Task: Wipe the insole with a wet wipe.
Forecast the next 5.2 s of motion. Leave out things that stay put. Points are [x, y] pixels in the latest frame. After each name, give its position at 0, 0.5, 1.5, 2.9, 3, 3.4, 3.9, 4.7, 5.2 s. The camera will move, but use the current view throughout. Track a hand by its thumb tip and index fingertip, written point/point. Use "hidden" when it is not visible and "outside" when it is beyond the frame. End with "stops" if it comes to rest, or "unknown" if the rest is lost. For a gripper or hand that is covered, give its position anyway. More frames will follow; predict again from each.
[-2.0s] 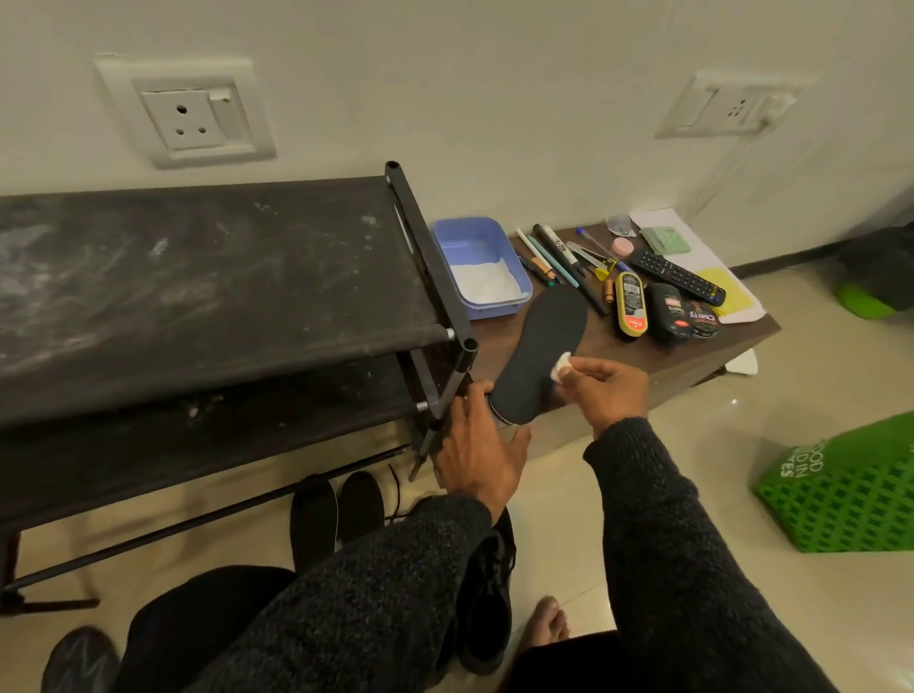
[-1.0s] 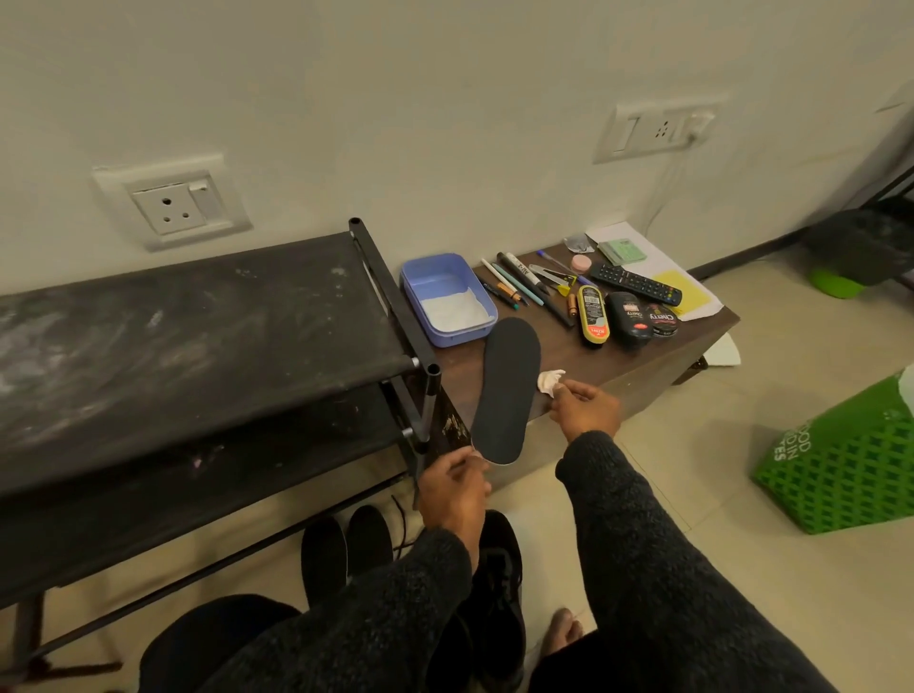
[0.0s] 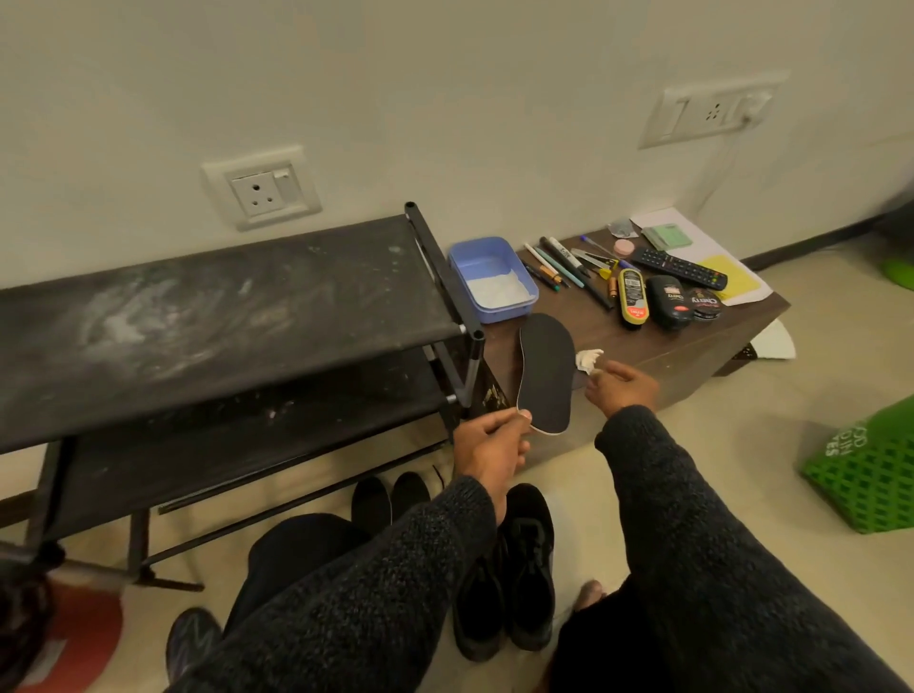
black insole: [546, 373] [527, 447] [228, 613] [300, 533] stops
black insole: [191, 646] [191, 646] [191, 646] [198, 679] [197, 677] [197, 676] [125, 665] [415, 609] [587, 448]
left hand: [527, 413]/[526, 409] [515, 507]/[514, 517] outside/[174, 687] outside outside outside outside [356, 648]/[382, 652] [554, 447]/[558, 449]
right hand: [591, 380]/[597, 370] [567, 501]/[564, 490] [207, 681]/[214, 664] [207, 660]/[217, 659] [207, 657]/[215, 659] [203, 657]/[210, 659] [136, 648]/[176, 612] [465, 584]/[467, 580] [611, 463]/[609, 460]

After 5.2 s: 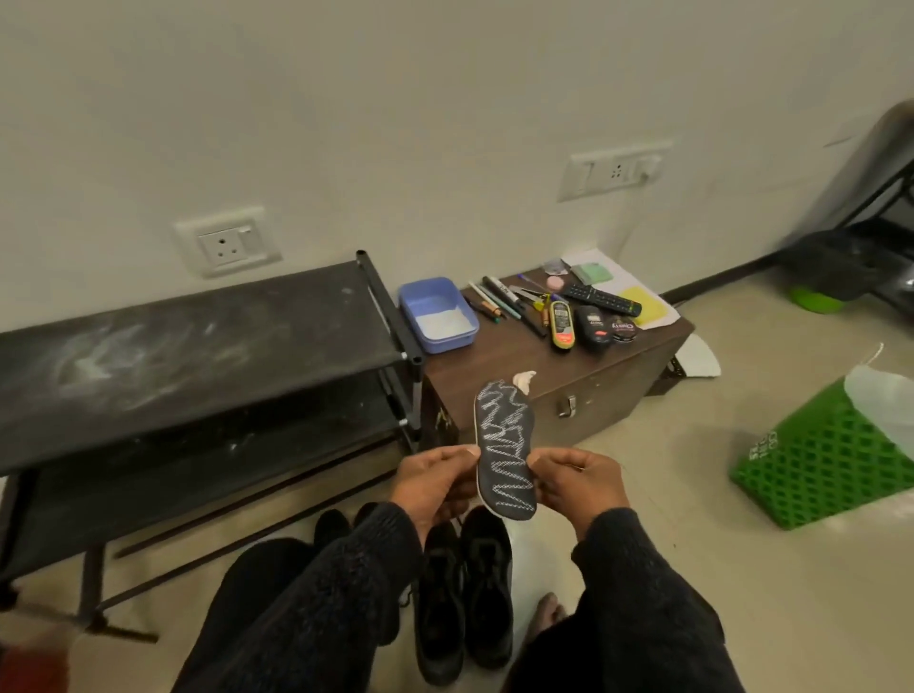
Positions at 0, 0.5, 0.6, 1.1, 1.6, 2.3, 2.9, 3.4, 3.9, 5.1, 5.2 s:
black insole: [504, 449] [481, 392] [481, 390] [479, 365] [474, 353] [474, 353] [474, 353] [471, 360] [467, 368] stops
white wet wipe: [524, 380] [521, 374] [522, 370] [524, 361] [491, 363] [514, 378] [507, 372] [512, 360] [501, 338] [502, 382] [509, 349]
left hand: [478, 451]/[484, 454] [457, 406]/[460, 407] [462, 406]/[454, 401] [505, 414]/[461, 368] [485, 358]/[486, 357] [504, 379]/[503, 370] [509, 374]/[509, 369] [503, 387]/[473, 358] [500, 425]/[458, 381] stops
right hand: [530, 463]/[529, 461] [528, 381]/[529, 368] [521, 376]/[522, 357] [528, 359]/[530, 358] [496, 361]/[500, 363] [528, 374]/[526, 375] [514, 372]/[519, 365] [516, 359]/[518, 356] [508, 341]/[499, 335] [505, 377]/[498, 374] [514, 347]/[509, 342]

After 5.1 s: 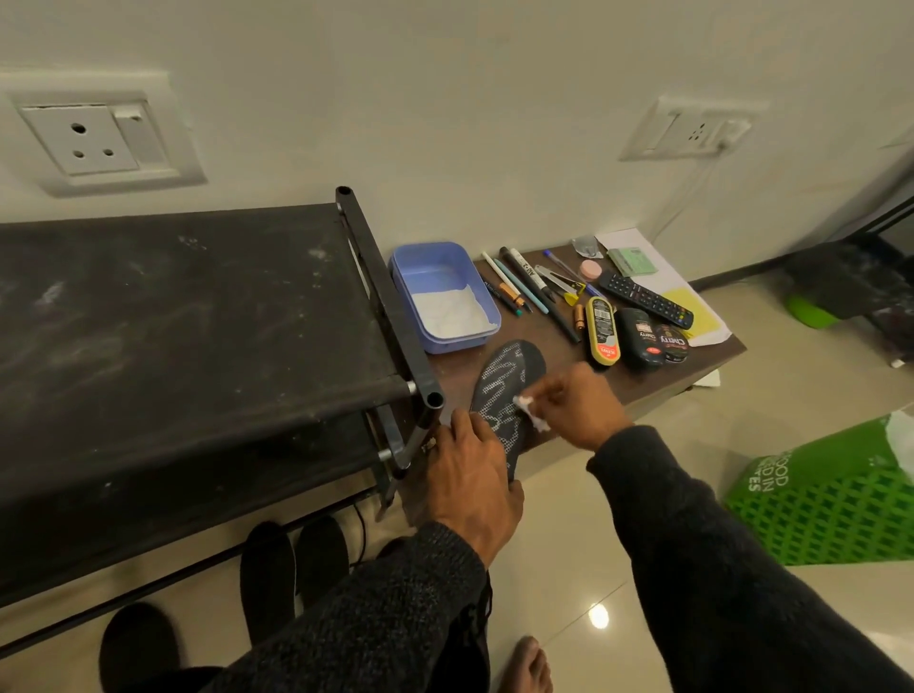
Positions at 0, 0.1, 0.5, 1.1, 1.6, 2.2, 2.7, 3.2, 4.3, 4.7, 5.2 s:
white wet wipe: [530, 412] [543, 364] [525, 339] [486, 374] [536, 336] [490, 359] [527, 349] [520, 367] [535, 373] [519, 398] [500, 456]
left hand: [523, 478]/[472, 407] [523, 475]/[472, 407] [516, 475]/[473, 404] [521, 476]/[475, 407] [521, 477]/[474, 409] [517, 478]/[472, 407] [522, 475]/[471, 406] [526, 473]/[476, 404] [510, 505]/[468, 425] [508, 503]/[472, 435] [506, 501]/[476, 433]
right hand: [533, 403]/[522, 396] [550, 361]/[541, 353] [528, 348]/[536, 334] [501, 384]/[484, 372] [547, 339]/[540, 330] [505, 368]/[486, 357] [539, 350]/[530, 340] [536, 377]/[521, 364] [554, 384]/[538, 370] [535, 414]/[520, 399] [520, 459]/[503, 450]

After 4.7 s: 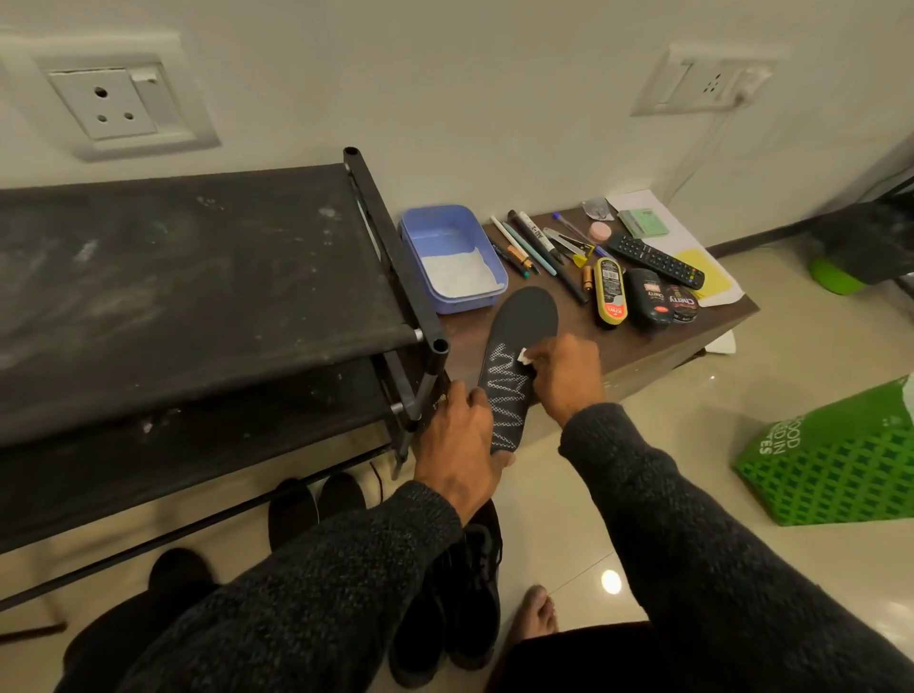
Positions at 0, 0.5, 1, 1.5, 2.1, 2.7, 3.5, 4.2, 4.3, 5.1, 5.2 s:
black insole: [511, 367] [513, 367] [508, 356] [507, 348] [507, 351] [511, 343] stops
white wet wipe: [526, 356] [506, 409] [516, 304] [494, 357] [523, 313] [487, 364] [528, 343] [495, 406] [494, 404] [503, 361] [491, 368]
left hand: [513, 451]/[479, 388] [512, 448]/[483, 386] [508, 423]/[483, 385] [507, 428]/[478, 346] [510, 428]/[469, 323] [514, 428]/[462, 326] [513, 416]/[462, 316] [503, 414]/[462, 321] [500, 415]/[467, 322] [519, 427]/[450, 340] [509, 421]/[447, 338]
right hand: [541, 370]/[526, 357] [526, 411]/[510, 403] [527, 318]/[516, 303] [517, 367]/[502, 356] [532, 319]/[523, 307] [497, 375]/[488, 364] [541, 349]/[529, 339] [515, 407]/[498, 400] [513, 408]/[494, 403] [516, 372]/[505, 360] [510, 377]/[495, 365]

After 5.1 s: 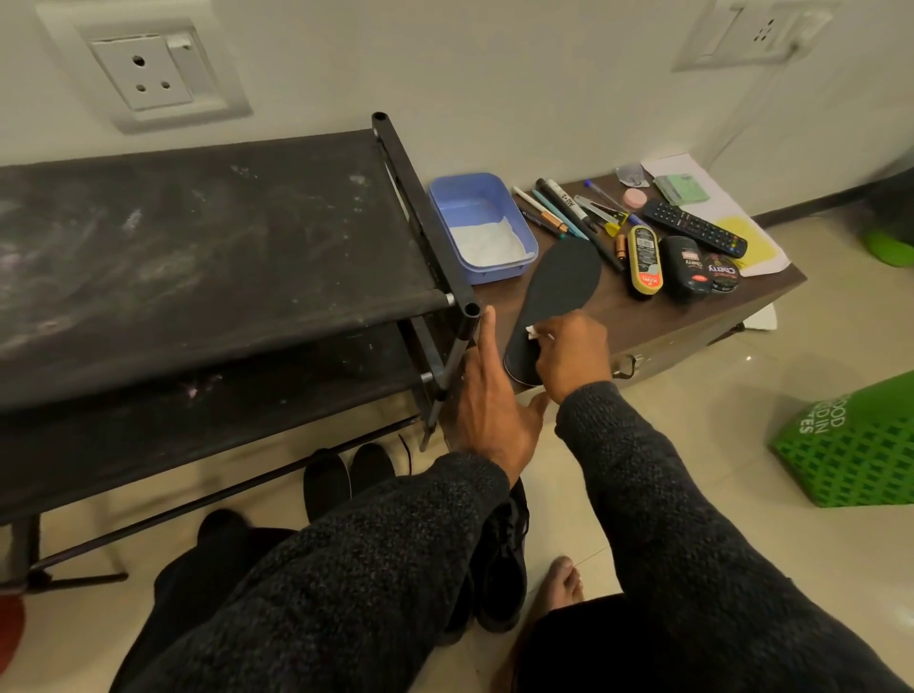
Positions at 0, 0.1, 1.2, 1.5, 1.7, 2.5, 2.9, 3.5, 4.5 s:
black insole: [548, 309] [549, 307] [550, 310] [549, 309] [550, 303] [551, 310] [539, 321] [546, 330] [533, 337]
white wet wipe: [533, 332] [521, 338] [557, 336] [543, 361] [511, 370] [585, 336] [581, 332] [584, 332] hidden
left hand: [549, 396]/[480, 308] [539, 390]/[477, 306] [543, 393]/[495, 304] [542, 389]/[492, 305] [531, 388]/[493, 309] [559, 376]/[499, 328] [548, 384]/[486, 348] [499, 385]/[500, 380] [487, 378]/[490, 371]
right hand: [546, 342]/[535, 330] [540, 347]/[524, 336] [573, 349]/[563, 330] [545, 378]/[553, 371] [515, 379]/[518, 385] [589, 353]/[590, 340] [583, 347]/[578, 342] [588, 341]/[597, 339] [546, 359]/[551, 352]

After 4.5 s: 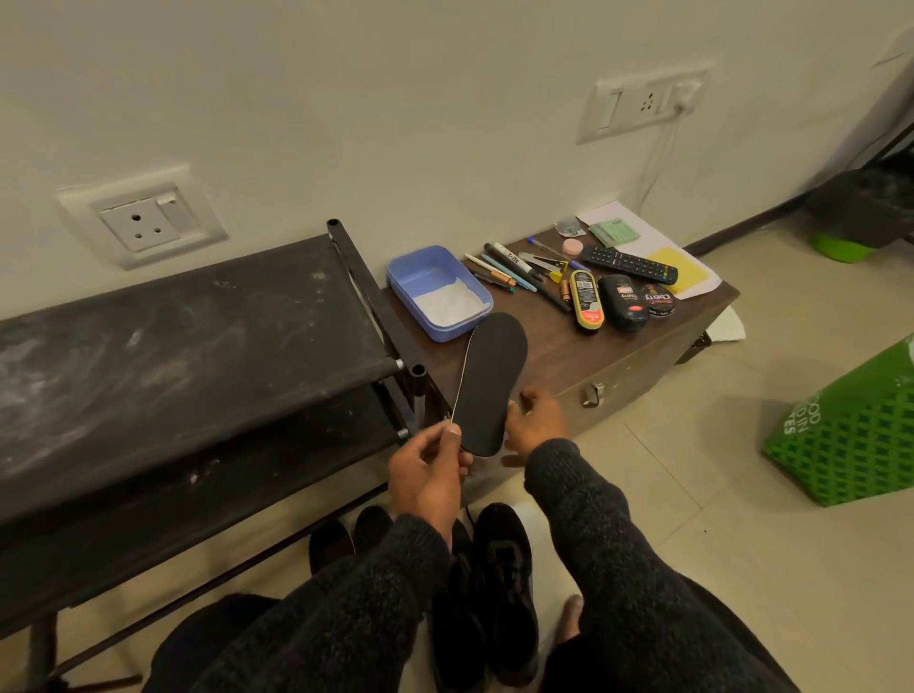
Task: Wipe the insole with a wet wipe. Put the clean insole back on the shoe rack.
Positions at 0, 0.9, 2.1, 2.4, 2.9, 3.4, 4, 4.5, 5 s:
black insole: [487, 383] [489, 374] [533, 376] [529, 399] outside outside outside outside outside
left hand: [447, 425]/[450, 419] [448, 415]/[450, 408] [480, 404]/[470, 386] [483, 429]/[499, 425] outside outside outside outside [78, 634]/[100, 629]
right hand: [505, 400]/[511, 394] [513, 411]/[506, 405] [549, 391]/[541, 394] [551, 415]/[543, 417] [293, 639]/[244, 629] outside outside outside [152, 583]/[147, 596]

